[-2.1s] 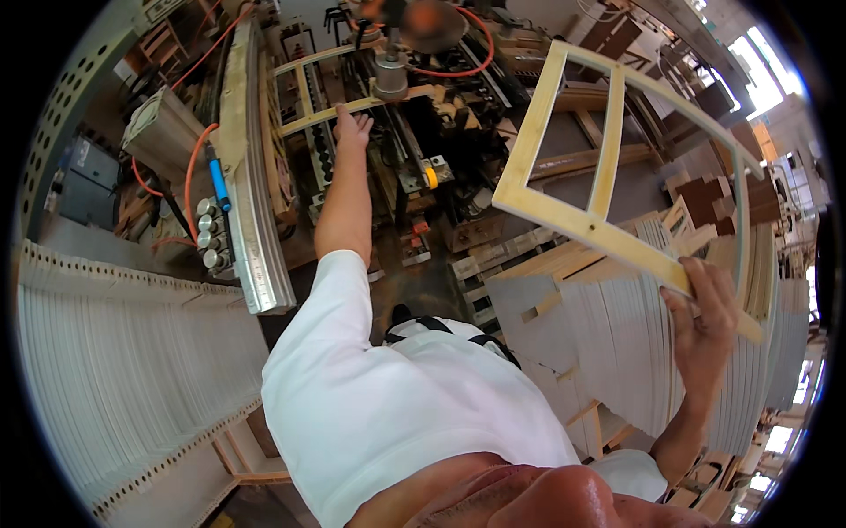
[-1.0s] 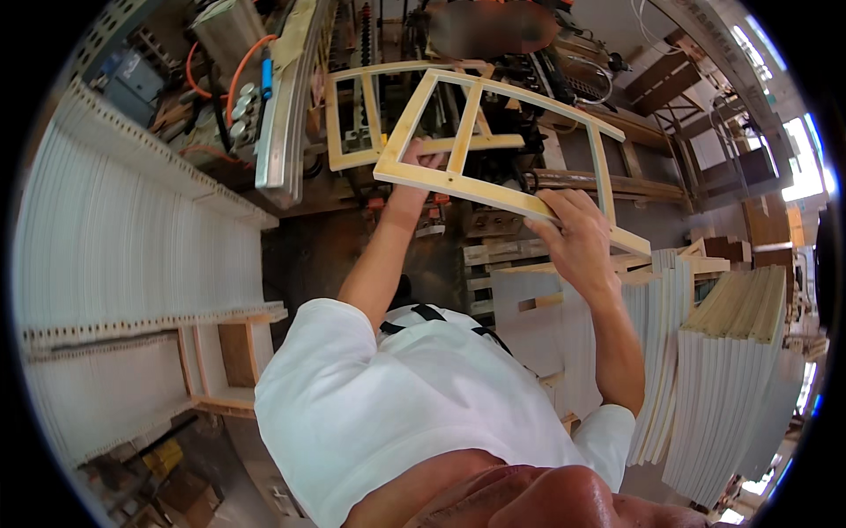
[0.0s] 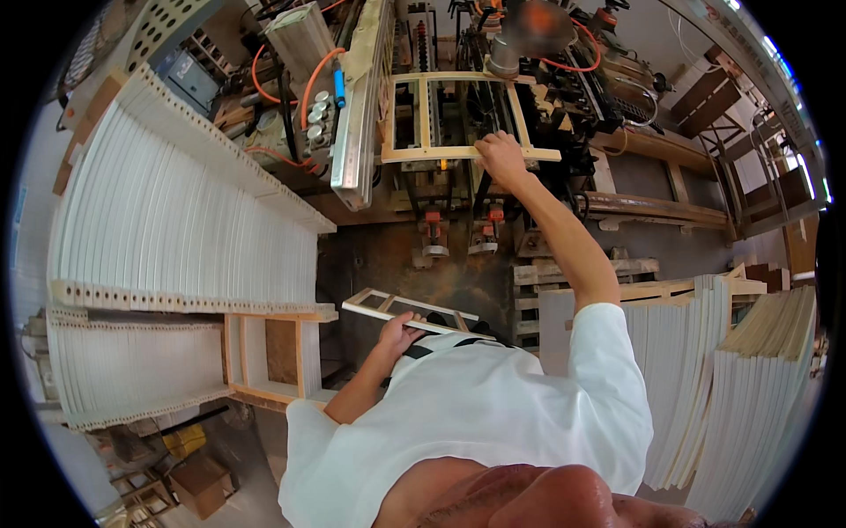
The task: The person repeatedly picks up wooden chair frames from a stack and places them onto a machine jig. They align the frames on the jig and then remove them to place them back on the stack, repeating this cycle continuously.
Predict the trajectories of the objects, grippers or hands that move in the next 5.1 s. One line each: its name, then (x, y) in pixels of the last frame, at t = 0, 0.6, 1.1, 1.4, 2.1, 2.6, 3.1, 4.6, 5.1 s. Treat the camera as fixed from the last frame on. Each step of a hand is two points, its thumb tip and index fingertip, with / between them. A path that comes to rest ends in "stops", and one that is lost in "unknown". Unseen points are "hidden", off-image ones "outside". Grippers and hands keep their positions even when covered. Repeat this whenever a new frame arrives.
wooden chair frame: (412, 314) (407, 302) (420, 297) (425, 297) (399, 324) (365, 373) (273, 393) (269, 358) (269, 358)
wooden chair frame: (461, 117) (454, 66) (450, 60) (450, 58) (453, 56) (447, 56) (462, 61) stops
left hand: (411, 312)/(412, 312) (401, 312)/(404, 311) (416, 304)/(418, 304) (418, 307)/(422, 306) (420, 341)/(419, 339) (414, 393)/(409, 389) (280, 423)/(280, 412) (445, 289)/(441, 281) (465, 118)/(465, 121)
right hand: (480, 160)/(480, 147) (472, 91)/(473, 91) (464, 84)/(465, 84) (462, 81)/(462, 80) (465, 78)/(463, 75) (467, 79)/(465, 65) (421, 140)/(419, 129) unknown

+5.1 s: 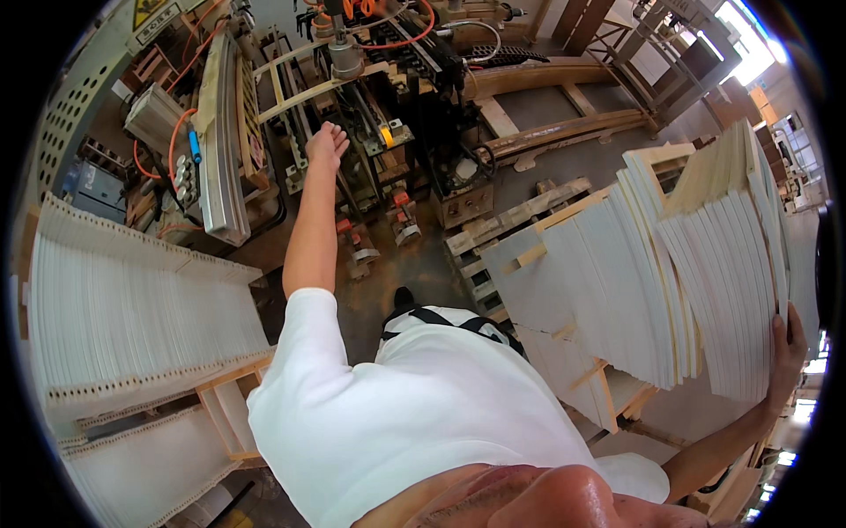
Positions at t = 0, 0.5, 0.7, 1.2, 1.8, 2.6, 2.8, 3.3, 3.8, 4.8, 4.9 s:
wooden chair frame: (311, 74) (311, 74) (311, 74) (314, 79) (336, 150) (353, 297) (344, 299) (345, 301) (353, 304) (336, 301) (333, 304)
wooden chair frame: (772, 224) (669, 95) (591, 73) (464, 81) (369, 115) (317, 120) (321, 111) (312, 96) (302, 79) stops
left hand: (329, 123)/(332, 125) (317, 92)/(324, 101) (304, 94)/(313, 102) (314, 106)/(322, 109) (357, 180)/(363, 174) (355, 314)/(362, 313) (349, 319)/(355, 319) (350, 319)/(360, 320) (359, 325)/(369, 325) (367, 329)/(370, 326) (370, 336)/(371, 332)
right hand: (780, 319)/(792, 307) (726, 214)/(734, 177) (644, 162)/(648, 122) (497, 136)/(493, 103) (407, 155)/(401, 135) (349, 149)/(345, 138) (348, 140)/(349, 131) (338, 117)/(338, 114) (321, 93)/(322, 93) stops

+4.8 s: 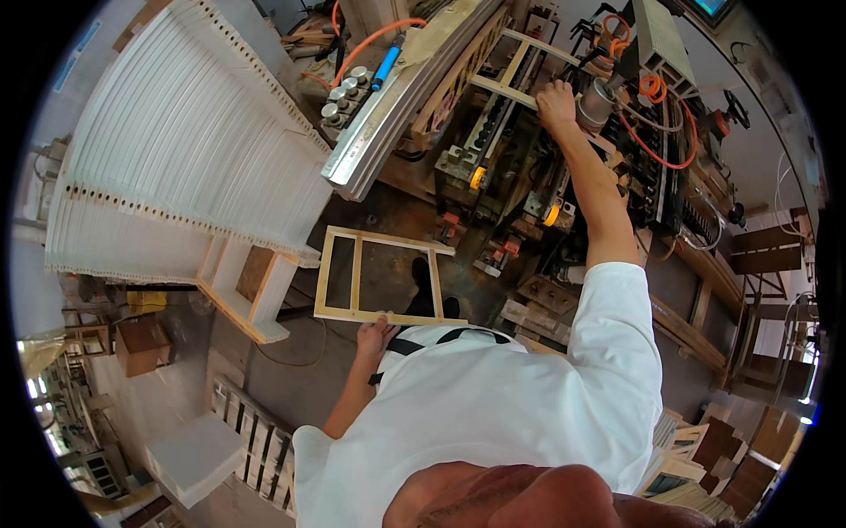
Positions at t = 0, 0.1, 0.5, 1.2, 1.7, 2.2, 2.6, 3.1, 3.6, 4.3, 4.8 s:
wooden chair frame: (383, 279) (379, 280) (339, 304) (232, 291) (236, 279) (249, 279) (241, 279) stops
wooden chair frame: (545, 79) (545, 80) (544, 77) (547, 105) (547, 105) (547, 105) (547, 105) (547, 105) (547, 105) (546, 88) (501, 166)
wooden chair frame: hidden hidden hidden hidden hidden hidden outside outside (694, 411) (637, 314) (574, 287)
left hand: (384, 315)/(388, 314) (380, 323)/(383, 320) (354, 361)/(355, 352) (216, 321)/(224, 316) (250, 300)/(238, 294) (269, 291)/(259, 282) (372, 320)/(373, 304) (495, 203)/(495, 197) (532, 103)/(530, 113) (528, 107)/(531, 113) (497, 180)/(509, 184)
right hand: (547, 106)/(548, 105) (548, 105)/(548, 105) (550, 101)/(553, 99) (436, 178)/(442, 167) (461, 299)/(469, 290) outside outside unknown

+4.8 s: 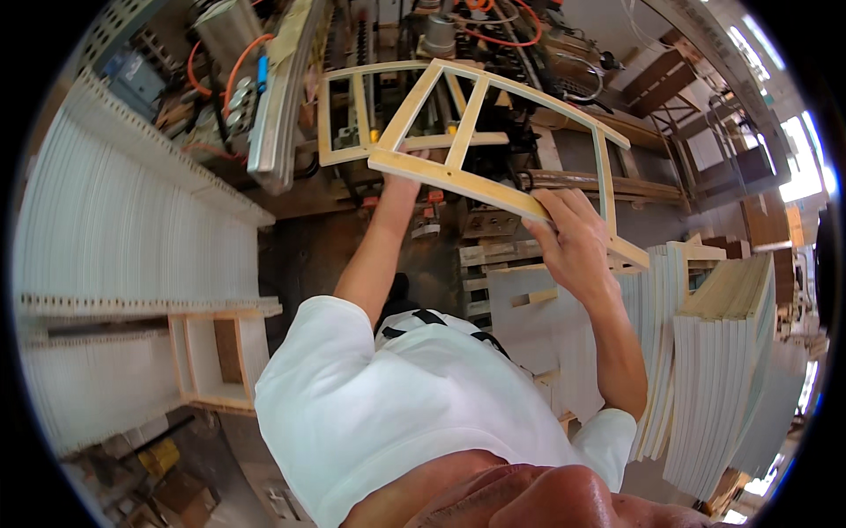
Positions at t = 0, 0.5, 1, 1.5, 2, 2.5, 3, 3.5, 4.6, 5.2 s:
wooden chair frame: (399, 111) (401, 230) (356, 275) (349, 284) (360, 291) (356, 296) (342, 316) (288, 378) (212, 359) (218, 351)
wooden chair frame: (509, 148) (414, 132) (403, 93) (397, 53) (394, 43) (395, 43) (399, 40) (392, 39) (412, 56) (412, 56)
left hand: (399, 138)/(411, 138) (403, 278)/(407, 273) (358, 289)/(360, 288) (351, 301)/(352, 300) (360, 306)/(362, 304) (360, 316)/(360, 313) (369, 339)/(367, 336) (338, 411)/(330, 405) (255, 352)/(248, 357) (343, 309)/(334, 295)
right hand: (538, 222)/(544, 198) (432, 183)/(429, 165) (418, 131)/(418, 122) (414, 79)/(414, 77) (411, 65)/(411, 64) (411, 64)/(413, 61) (411, 67)/(413, 58) (409, 64)/(413, 46) (428, 247)/(431, 238) (721, 414)/(743, 412)

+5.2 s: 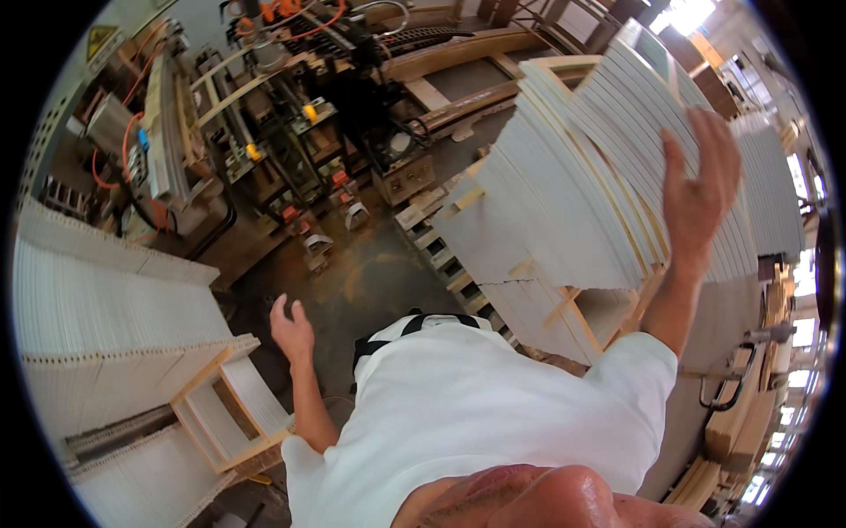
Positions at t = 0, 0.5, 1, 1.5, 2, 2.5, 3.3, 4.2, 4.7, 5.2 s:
wooden chair frame: (238, 77) (238, 77) (238, 77) (236, 69) (247, 86) (271, 129) (299, 272) (313, 290) (298, 280) (278, 291)
wooden chair frame: hidden (683, 102) (531, 6) (382, 32) (352, 55) (296, 93) (250, 110) (231, 79) stops
left hand: (295, 304)/(283, 298) (296, 178)/(291, 177) (255, 98)/(259, 107) (237, 94)/(246, 100) (253, 114)/(259, 117) (298, 159)/(299, 155) (310, 284)/(314, 284) (318, 298)/(322, 300) (319, 285)/(320, 286) (327, 296)/(323, 300)
right hand: (671, 137)/(688, 112) (726, 185)/(732, 177) (625, 76)/(625, 51) (438, 59)/(428, 30) (406, 83)/(398, 61) (349, 115)/(343, 99) (289, 123)/(282, 117) (260, 83)/(258, 82) stops

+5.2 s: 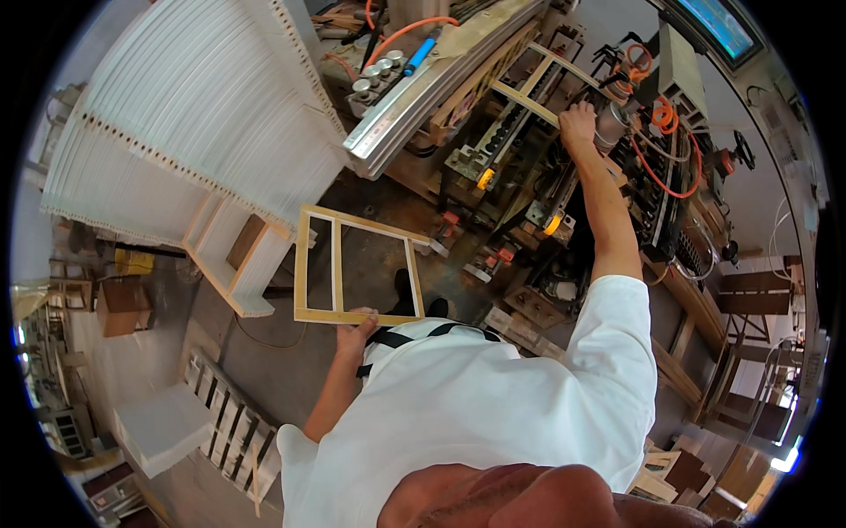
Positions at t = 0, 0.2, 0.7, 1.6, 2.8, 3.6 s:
wooden chair frame: (360, 267) (338, 272) (226, 287) (228, 242) stops
wooden chair frame: (564, 95) (570, 92) (546, 90) (569, 108) stops
wooden chair frame: hidden hidden hidden hidden outside (653, 346)
left hand: (375, 316)/(371, 312) (355, 337)/(351, 328) (198, 341)/(198, 330) (258, 258)/(253, 242) (495, 192)/(497, 185) (549, 110)/(550, 123)
right hand: (571, 126)/(571, 123) (570, 119)/(572, 119) (538, 100)/(554, 86) (454, 317)/(467, 305) outside (592, 461)/(626, 457)

